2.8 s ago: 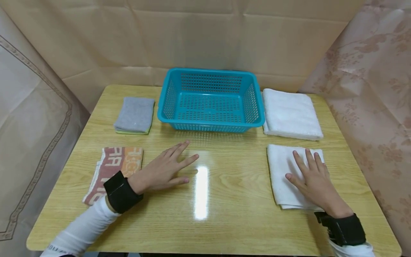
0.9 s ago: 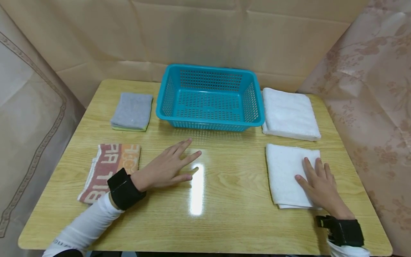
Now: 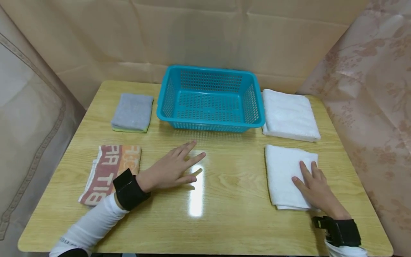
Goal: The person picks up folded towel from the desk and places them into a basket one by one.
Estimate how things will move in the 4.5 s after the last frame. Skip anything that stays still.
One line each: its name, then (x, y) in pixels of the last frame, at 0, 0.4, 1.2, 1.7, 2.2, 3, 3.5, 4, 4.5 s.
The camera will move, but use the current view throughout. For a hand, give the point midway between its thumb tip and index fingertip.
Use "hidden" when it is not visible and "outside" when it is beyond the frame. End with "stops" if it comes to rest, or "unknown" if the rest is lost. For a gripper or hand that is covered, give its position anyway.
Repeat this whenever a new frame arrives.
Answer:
folded white towel: (296, 178) (291, 179) (282, 181) (276, 181) (273, 182) (267, 183) (263, 183) (259, 182) (254, 183)
left hand: (201, 166) (202, 167) (208, 174) unknown
right hand: (298, 169) (294, 170) (285, 170) (279, 171) unknown

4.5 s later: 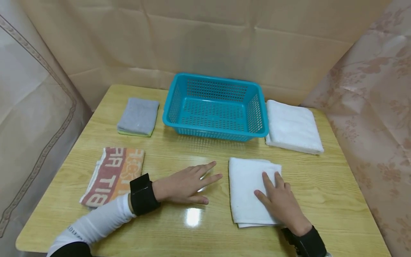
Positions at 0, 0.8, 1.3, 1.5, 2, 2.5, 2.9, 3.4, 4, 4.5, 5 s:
folded white towel: (256, 192) (251, 191) (245, 191) (243, 192) (239, 191) (236, 191) (235, 191) (232, 190) (229, 190) (226, 189) (221, 188)
right hand: (260, 182) (255, 181) (253, 180) (256, 180) (253, 183) (252, 184) (252, 185) (252, 183) (245, 184) (241, 183) (240, 182)

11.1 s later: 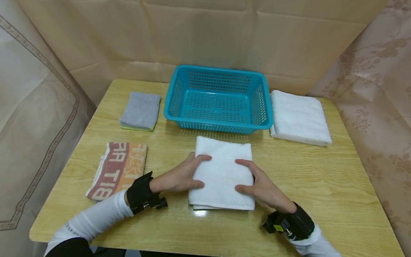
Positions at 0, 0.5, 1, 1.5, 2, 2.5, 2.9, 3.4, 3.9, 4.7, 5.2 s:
folded white towel: (223, 173) (225, 170) (226, 167) (226, 163) (225, 159) (225, 155) (225, 154) (224, 149) (225, 145) (224, 138) (223, 134)
left hand: (209, 170) (210, 167) (211, 164) (211, 161) (210, 157) (209, 153) (208, 149) (208, 145) (209, 140) (208, 133) (207, 130)
right hand: (235, 173) (238, 170) (239, 167) (240, 165) (240, 160) (239, 157) (239, 154) (240, 149) (240, 145) (239, 137) (238, 133)

